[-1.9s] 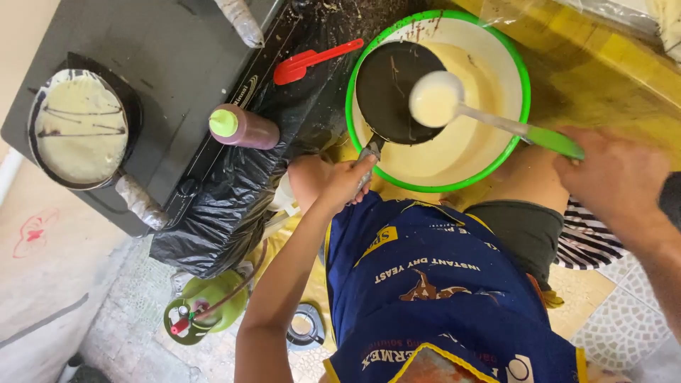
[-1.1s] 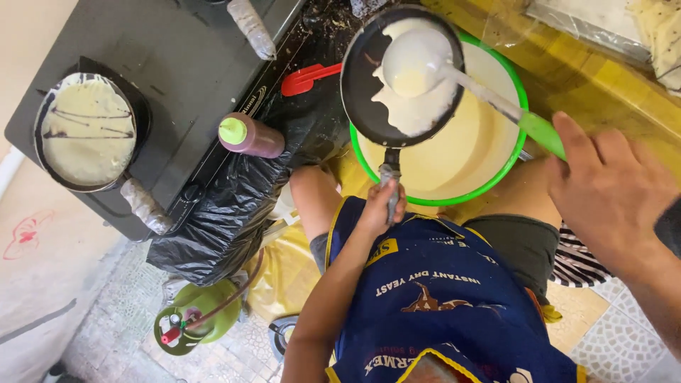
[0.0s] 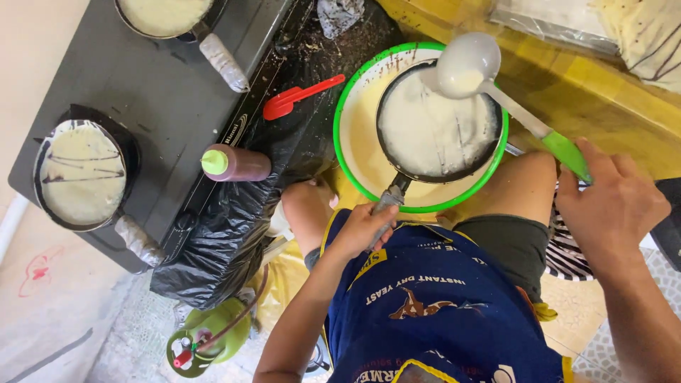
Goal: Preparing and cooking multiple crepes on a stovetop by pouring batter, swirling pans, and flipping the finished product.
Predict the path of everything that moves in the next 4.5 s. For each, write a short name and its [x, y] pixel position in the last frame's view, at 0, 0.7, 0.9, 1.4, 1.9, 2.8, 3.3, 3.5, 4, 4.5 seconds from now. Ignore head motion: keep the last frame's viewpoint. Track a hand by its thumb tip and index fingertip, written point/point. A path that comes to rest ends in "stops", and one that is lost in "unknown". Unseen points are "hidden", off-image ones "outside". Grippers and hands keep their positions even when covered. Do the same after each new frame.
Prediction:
black crepe pan with wrapped handle: [441, 121] [410, 125] [432, 130] [410, 129] [395, 128] [88, 170] [97, 183] stops
black crepe pan with wrapped handle: [82, 174] [82, 174] [82, 174] [82, 174] [82, 174] [138, 90] [495, 87] outside outside outside
ladle with green handle: [513, 110] [482, 162] [469, 183] [467, 184] [486, 198] stops
thin crepe with chocolate stripes: [82, 174] [82, 174] [82, 174] [82, 174] [82, 174] [98, 112] [499, 87] outside outside outside
left hand: [394, 208]/[391, 224] [361, 203]/[338, 209] [359, 210]/[340, 204] [364, 196]/[349, 203] [366, 196]/[357, 198] [142, 218]/[169, 216] [169, 277]/[212, 247] [272, 244]/[302, 252] [314, 238]/[333, 247] [408, 209]/[412, 210]
right hand: [572, 165]/[589, 140] [526, 190]/[535, 185] [495, 198]/[503, 192] [495, 202]/[496, 195] [292, 248]/[280, 232] [253, 168]/[234, 176] [543, 199]/[509, 188] [643, 117]/[646, 106] outside [591, 45]/[617, 32]

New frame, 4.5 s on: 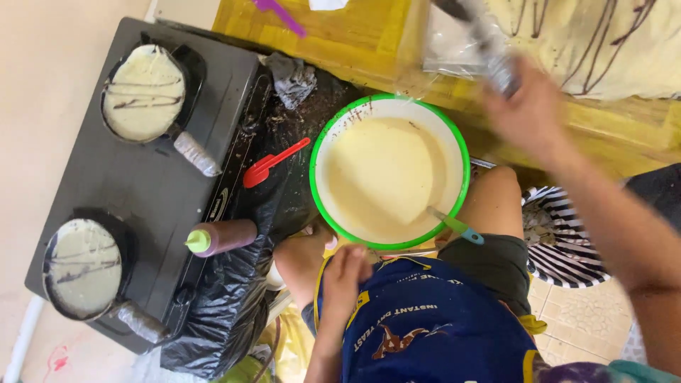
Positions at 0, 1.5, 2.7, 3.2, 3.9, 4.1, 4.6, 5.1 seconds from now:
black crepe pan with wrapped handle: [455, 9] [387, 202] [164, 225] [334, 195] [339, 181] [335, 171] [330, 170] [370, 150]
ladle with green handle: [449, 221] [449, 221] [449, 221] [439, 199] [419, 183] [399, 184] [376, 169] [397, 189]
squeeze bottle of chocolate sauce with green cap: [222, 237] [438, 184] hidden [208, 240] stops
left hand: [358, 253]/[366, 252] [373, 283]/[371, 298] [253, 356]/[255, 349] [334, 271]/[327, 280] [321, 243]/[326, 262] [317, 236]/[324, 254] [331, 256]/[343, 263] [351, 226]/[362, 245]
right hand: [485, 85]/[506, 69] [425, 199]/[444, 167] [283, 245]/[277, 228] [453, 211]/[477, 207] [489, 200]/[496, 180] [458, 199]/[454, 175] [448, 191]/[435, 166] [467, 213]/[456, 189]

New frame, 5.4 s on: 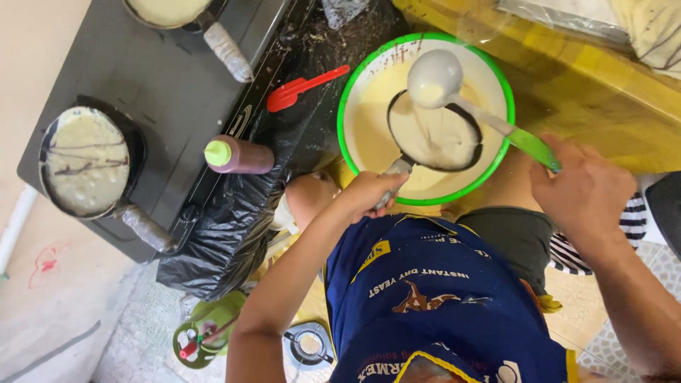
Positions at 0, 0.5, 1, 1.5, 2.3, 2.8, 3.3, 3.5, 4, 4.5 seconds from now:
black crepe pan with wrapped handle: [434, 131] [460, 108] [405, 109] [424, 118] [400, 104] [336, 66] outside outside outside outside
black crepe pan with wrapped handle: [170, 6] [170, 6] [170, 6] [170, 6] [170, 6] outside outside [483, 29] outside outside
ladle with green handle: [487, 119] [542, 96] [525, 135] [467, 175] hidden hidden [486, 192] stops
thin crepe with chocolate stripes: [170, 9] [170, 9] [170, 9] [170, 9] [170, 9] outside outside [479, 32] outside outside
thin crepe with chocolate stripes: hidden [460, 108] [405, 106] hidden hidden [339, 57] outside outside outside outside
left hand: [404, 176]/[394, 198] [404, 205]/[402, 213] [372, 192]/[355, 200] [348, 186]/[334, 193] [364, 183]/[349, 185] [341, 170]/[348, 175] [217, 31]/[238, 45] [191, 35]/[214, 34] [351, 169]/[368, 180] [372, 165]/[385, 173]
right hand: [540, 160]/[554, 134] [588, 165]/[608, 138] [570, 175]/[590, 163] [499, 191]/[494, 184] [402, 155]/[396, 134] [188, 19]/[191, 34] [509, 79]/[470, 63] [557, 140]/[514, 129] outside outside

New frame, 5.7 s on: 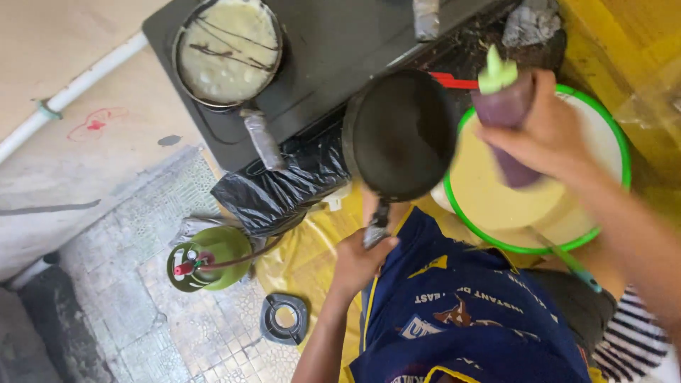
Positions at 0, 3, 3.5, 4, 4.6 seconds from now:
black crepe pan with wrapped handle: [402, 135] [534, 129] [515, 140] [512, 116] [504, 120]
ladle with green handle: [561, 256] [561, 256] [561, 256] [561, 256] [589, 190]
squeeze bottle of chocolate sauce with green cap: [509, 122] [396, 100] stops
left hand: [391, 242]/[382, 249] [469, 251]/[457, 250] [452, 248]/[444, 245] [462, 215]/[449, 221] [438, 187]/[414, 190]

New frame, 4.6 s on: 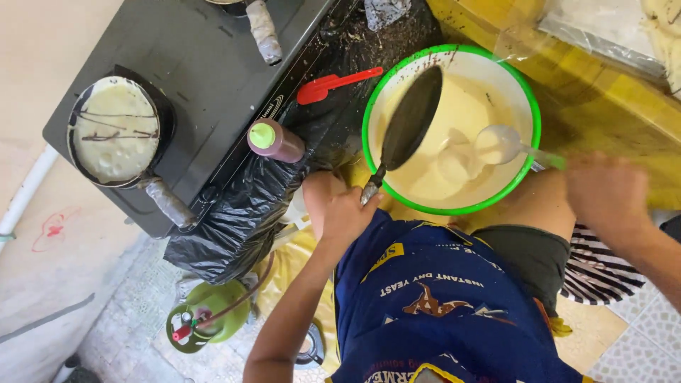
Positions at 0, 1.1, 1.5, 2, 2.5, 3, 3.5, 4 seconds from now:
black crepe pan with wrapped handle: [412, 118] [413, 110] [441, 73] [471, 136] [480, 122] [433, 122] [456, 126] [434, 122]
ladle with green handle: [527, 151] [501, 96] [501, 136] [523, 131] [546, 115] [555, 127] [489, 196] [489, 196]
left hand: [378, 196]/[360, 204] [387, 195]/[396, 208] [424, 182]/[423, 193] [433, 201]/[418, 214] [434, 219]/[428, 225] [400, 200]/[386, 208] [383, 197]/[369, 202] [385, 195]/[368, 197]
right hand: [581, 172]/[585, 169] [575, 154]/[571, 116] [593, 193]/[587, 161] [581, 187]/[593, 156] [608, 191]/[617, 153] [598, 188]/[613, 162] [516, 209]/[510, 203] [504, 205]/[510, 197]

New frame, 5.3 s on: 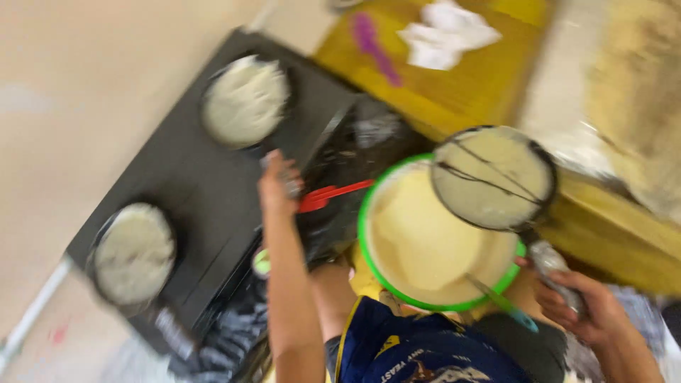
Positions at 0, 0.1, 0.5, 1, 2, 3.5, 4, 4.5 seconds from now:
black crepe pan with wrapped handle: [493, 178] [527, 183] outside outside [323, 183] [424, 249] [209, 251] [329, 222]
black crepe pan with wrapped handle: [246, 101] [241, 106] [234, 109] stops
squeeze bottle of chocolate sauce with green cap: [263, 263] [263, 263] [263, 263] [263, 263] [263, 263] [528, 262] [331, 244] [255, 262]
thin crepe with chocolate stripes: [491, 178] [524, 182] [678, 194] outside hidden hidden hidden hidden
left hand: [273, 156]/[286, 159] [265, 159]/[279, 159] [340, 249]/[345, 270] [352, 277]/[353, 284] [436, 310]/[407, 272] [414, 339]/[407, 341] [298, 349]/[287, 359] [340, 336]/[327, 341]
right hand: [561, 276]/[527, 263] [584, 286]/[551, 273] outside outside [420, 254]/[410, 282] [526, 284]/[547, 243] [330, 263]/[339, 225] [404, 267]/[407, 250]

